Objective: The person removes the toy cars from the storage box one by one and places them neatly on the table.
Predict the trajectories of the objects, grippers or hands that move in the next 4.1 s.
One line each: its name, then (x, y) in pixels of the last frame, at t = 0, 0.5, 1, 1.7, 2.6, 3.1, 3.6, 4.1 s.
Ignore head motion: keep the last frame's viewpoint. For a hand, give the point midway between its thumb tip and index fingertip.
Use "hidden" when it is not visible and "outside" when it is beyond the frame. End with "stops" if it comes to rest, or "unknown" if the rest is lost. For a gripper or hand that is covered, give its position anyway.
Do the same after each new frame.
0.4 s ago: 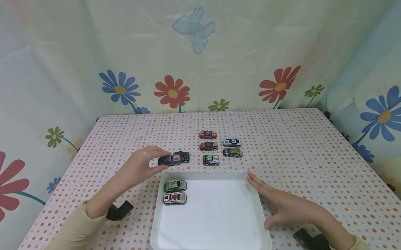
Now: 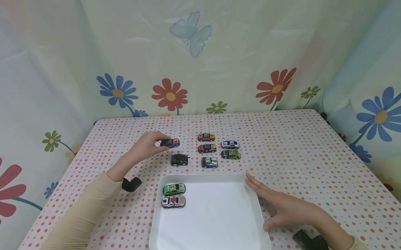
dark blue toy car: (170, 143) (178, 146) (179, 149) stops
white and red toy car: (174, 202) (174, 202) (174, 202) (174, 202) (174, 201) (174, 201) (180, 208) (190, 202)
left hand: (179, 145) (188, 146) (188, 149) (180, 140) (187, 198) (183, 203) (188, 209) (197, 201)

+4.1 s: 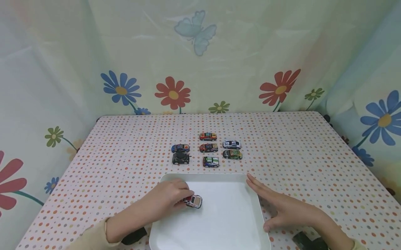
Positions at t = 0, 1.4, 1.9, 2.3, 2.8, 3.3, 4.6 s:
white and red toy car: (191, 201) (181, 134) (180, 138) stops
green toy car: (175, 187) (175, 187) (175, 187) (175, 187) (175, 187) (175, 187) (188, 185)
left hand: (198, 200) (191, 135) (190, 138) (191, 138) (189, 148) (189, 188) (199, 185)

